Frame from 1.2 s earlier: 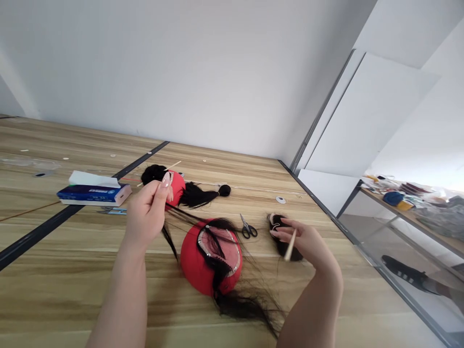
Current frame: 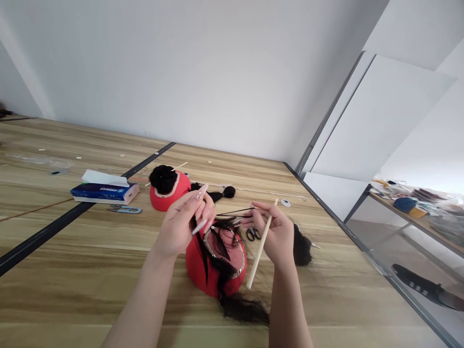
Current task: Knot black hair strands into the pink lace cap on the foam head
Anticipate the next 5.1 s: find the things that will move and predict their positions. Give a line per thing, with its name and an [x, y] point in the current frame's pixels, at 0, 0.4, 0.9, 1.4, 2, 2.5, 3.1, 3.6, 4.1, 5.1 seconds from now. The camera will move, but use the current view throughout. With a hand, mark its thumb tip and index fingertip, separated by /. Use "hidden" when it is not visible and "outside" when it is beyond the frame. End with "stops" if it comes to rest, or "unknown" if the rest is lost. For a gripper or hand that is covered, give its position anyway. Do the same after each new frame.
wooden-handled hook needle: [262, 243] [276, 231] [305, 230] [246, 258] [283, 241] [299, 237] [250, 266] [259, 275] [258, 270] [290, 244]
long bunch of loose black hair strands: [199, 224] [179, 213] [152, 221] [206, 232] [182, 216] [193, 225] [207, 236] [208, 237] [208, 234] [172, 219]
left hand: [205, 194]/[195, 220] [186, 188]/[184, 208] [160, 187]/[165, 204] [223, 209]/[219, 229] [188, 187]/[185, 209] unknown
right hand: [251, 211]/[251, 206] [269, 210]/[270, 207] [301, 214]/[311, 211] [231, 219]/[225, 212] [270, 214]/[267, 207] [293, 219]/[293, 216] [230, 227]/[225, 214] [230, 233]/[226, 220] [236, 228]/[231, 217] [275, 212]/[270, 209]

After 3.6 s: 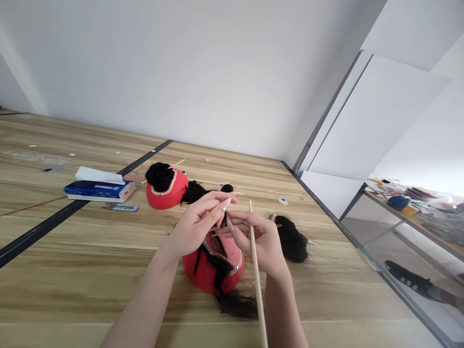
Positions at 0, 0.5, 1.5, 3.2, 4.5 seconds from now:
wooden-handled hook needle: [257, 271] [256, 266] [287, 240] [279, 255] [225, 208]
long bunch of loose black hair strands: [206, 234] [206, 231] [169, 216] [106, 248] [176, 289]
left hand: [228, 206]/[232, 222] [219, 199]/[216, 223] [173, 184]/[176, 203] [137, 184]/[137, 210] [235, 285]/[214, 311]
right hand: [228, 229]/[224, 217] [234, 225]/[229, 213] [273, 210]/[268, 206] [254, 226]/[254, 221] [207, 208]/[214, 212]

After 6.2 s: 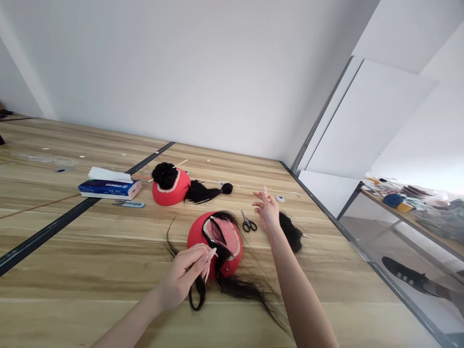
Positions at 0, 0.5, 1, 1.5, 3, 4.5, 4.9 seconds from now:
wooden-handled hook needle: [266, 197] [271, 233] [273, 250] [277, 254] [266, 241] [275, 254] [279, 254]
long bunch of loose black hair strands: [199, 294] [197, 302] [203, 300] stops
left hand: [209, 256]/[204, 277] [230, 269]/[227, 280] [227, 274]/[222, 286] [225, 273]/[221, 285] [230, 270]/[224, 284] [227, 279]/[220, 292] [230, 273]/[224, 285]
right hand: [264, 191]/[261, 196] [250, 226]/[250, 235] [248, 239]/[243, 248] [250, 239]/[242, 246] [259, 233]/[251, 244] [249, 241]/[244, 251] [250, 240]/[245, 249]

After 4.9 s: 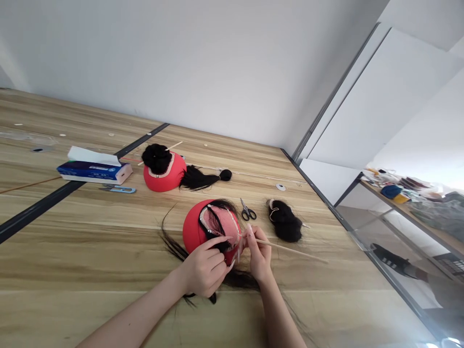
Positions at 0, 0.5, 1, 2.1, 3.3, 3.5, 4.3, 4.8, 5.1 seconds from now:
wooden-handled hook needle: [283, 247] [267, 241] [247, 240] [270, 251] [264, 231] stops
long bunch of loose black hair strands: [200, 295] [201, 299] [201, 298] [202, 298] [204, 283] [198, 263] [181, 249] [187, 257] [185, 253]
left hand: [228, 266]/[222, 278] [225, 271]/[220, 283] [225, 270]/[221, 281] [224, 270]/[222, 281] [210, 249]/[213, 266] [189, 220]/[195, 238] [216, 243]/[219, 247] [234, 294]/[225, 307] [228, 277]/[221, 290]
right hand: [250, 232]/[244, 240] [236, 234]/[236, 242] [234, 236]/[232, 241] [235, 237]/[232, 242] [247, 228]/[236, 236] [245, 229]/[236, 237] [246, 227]/[237, 236] stops

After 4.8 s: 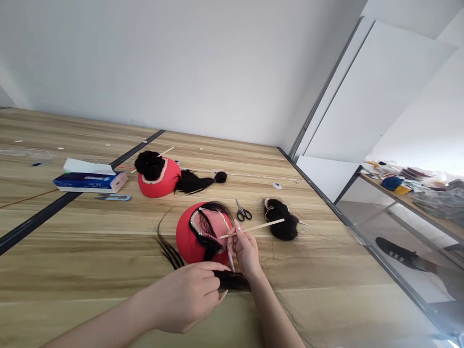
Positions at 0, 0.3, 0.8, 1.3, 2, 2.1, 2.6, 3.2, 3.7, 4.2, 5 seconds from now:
wooden-handled hook needle: [253, 228] [252, 228] [252, 225] [246, 215] [247, 213] [249, 214] [247, 222] [245, 223] [246, 224] stops
long bunch of loose black hair strands: [175, 261] [175, 257] [175, 258] [176, 260] [176, 260] [175, 261] [177, 266] [177, 268] [178, 271] [178, 269] [175, 269]
left hand: [221, 296]/[214, 309] [216, 279]/[211, 292] [222, 275]/[216, 290] [222, 275]/[215, 290] [223, 273]/[215, 289] [223, 275]/[214, 290] [224, 290]/[214, 305] [227, 302]/[218, 319] [227, 308]/[213, 327] [219, 303]/[208, 323] [214, 298]/[207, 317]

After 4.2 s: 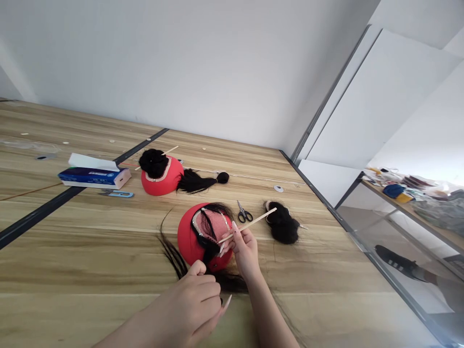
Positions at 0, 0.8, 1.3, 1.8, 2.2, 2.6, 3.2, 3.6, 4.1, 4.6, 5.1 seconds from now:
wooden-handled hook needle: [248, 225] [248, 229] [252, 229] [256, 224] [245, 213] [241, 204] [278, 151] [289, 145] [283, 222] [248, 210] [217, 199]
long bunch of loose black hair strands: [180, 268] [176, 267] [178, 269] [181, 309] [181, 314] [177, 322] [182, 294] [203, 282] [210, 290] [193, 273] [132, 259]
left hand: [220, 304]/[209, 323] [215, 298]/[207, 317] [214, 293]/[206, 311] [209, 285]/[203, 300] [208, 284]/[200, 299] [205, 287]/[199, 302] [190, 264]/[192, 272] [232, 241]/[227, 259] [200, 225]/[196, 245] [181, 231]/[184, 246] [120, 258]/[134, 245]
right hand: [235, 228]/[231, 234] [231, 229]/[233, 239] [236, 228]/[238, 236] [238, 228]/[240, 231] [231, 218]/[236, 222] [227, 213]/[234, 215] [249, 174]/[257, 178] [265, 161]/[267, 167] [257, 212]/[253, 216] unknown

